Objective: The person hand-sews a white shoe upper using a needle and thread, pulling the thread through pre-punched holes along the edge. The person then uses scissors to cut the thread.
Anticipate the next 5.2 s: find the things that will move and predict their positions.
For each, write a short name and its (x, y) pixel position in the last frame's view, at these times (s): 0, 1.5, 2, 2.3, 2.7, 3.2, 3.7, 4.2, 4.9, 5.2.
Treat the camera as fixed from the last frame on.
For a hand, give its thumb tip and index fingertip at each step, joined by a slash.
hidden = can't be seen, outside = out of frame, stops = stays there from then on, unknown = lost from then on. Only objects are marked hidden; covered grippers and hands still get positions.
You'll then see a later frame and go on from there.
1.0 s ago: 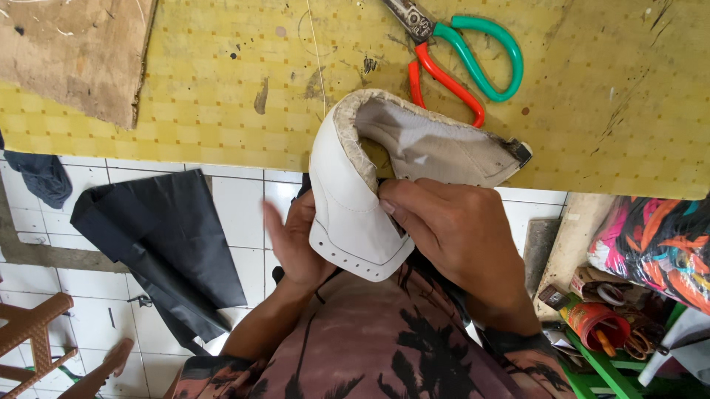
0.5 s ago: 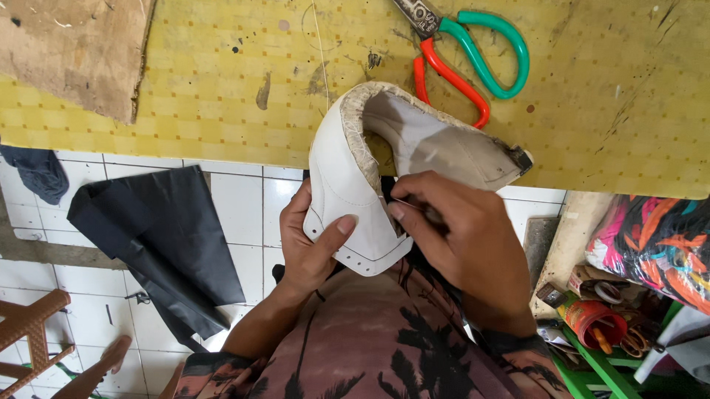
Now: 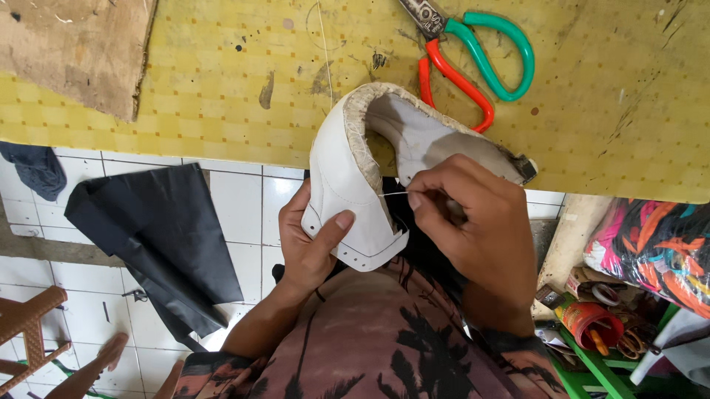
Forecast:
white shoe upper: (346, 177) (347, 176) (348, 175) (344, 182) (356, 165) (374, 160) (375, 154) (375, 164) (382, 183) (381, 184)
white sewing thread: (328, 78) (327, 70) (328, 69) (329, 71) (329, 81) (359, 208) (369, 210) (364, 202) (309, 202) (313, 202)
sewing awl needle with dark handle: (449, 208) hidden hidden (427, 207) (428, 239) (439, 232) (450, 225) (448, 216) (481, 206) (478, 209)
left hand: (349, 214)/(344, 177) (350, 212)/(355, 193) (350, 211)/(351, 175) (336, 217)/(325, 178) (372, 211)/(304, 169) (383, 212)/(377, 198) (369, 204)/(369, 202) (341, 210)/(353, 209) (236, 178)/(242, 192) (338, 221)/(342, 227)
right hand: (415, 193)/(415, 199) (399, 186)/(413, 151) (409, 200)/(394, 177) (383, 209)/(378, 206) (382, 226)/(376, 224) (384, 229)/(377, 225) (409, 221)/(380, 214) (395, 208)/(399, 204) (448, 197)/(448, 199) (443, 202)/(445, 203)

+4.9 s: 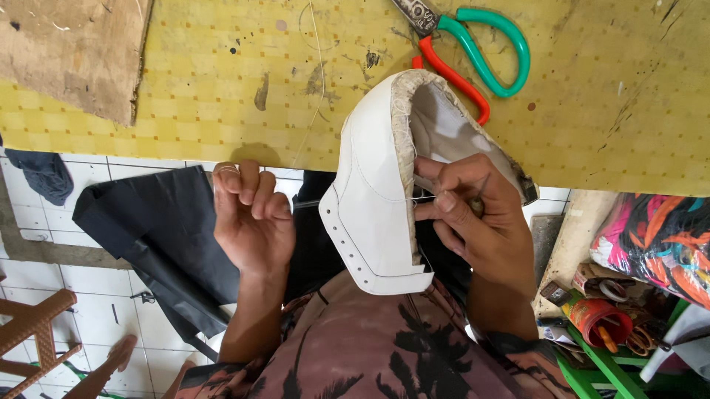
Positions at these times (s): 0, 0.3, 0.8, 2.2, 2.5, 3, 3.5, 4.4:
white shoe upper: (377, 183) (376, 184) (380, 190) (366, 197) (364, 205) (365, 124) outside outside
scissors with red and green handles: (447, 42) (447, 42) (447, 42) (447, 42) (447, 42) outside outside (526, 16)
white sewing thread: (305, 203) (310, 203) (419, 210) (410, 209) (411, 211) (390, 48) outside outside
sewing awl needle with dark handle: (476, 204) (473, 208) (471, 213) (457, 212) (464, 214) hidden hidden hidden
left hand: (235, 181)/(240, 194) (336, 221)/(340, 227) (364, 211)/(371, 210) (337, 199)/(353, 200) (366, 190)/(372, 193) (345, 131)/(341, 127) outside outside
right hand: (443, 196)/(443, 198) (438, 201)/(440, 202) (428, 200)/(425, 202) (421, 208)/(422, 210) (415, 207)/(415, 203) (475, 35)/outside (492, 43)/outside outside/(485, 49)

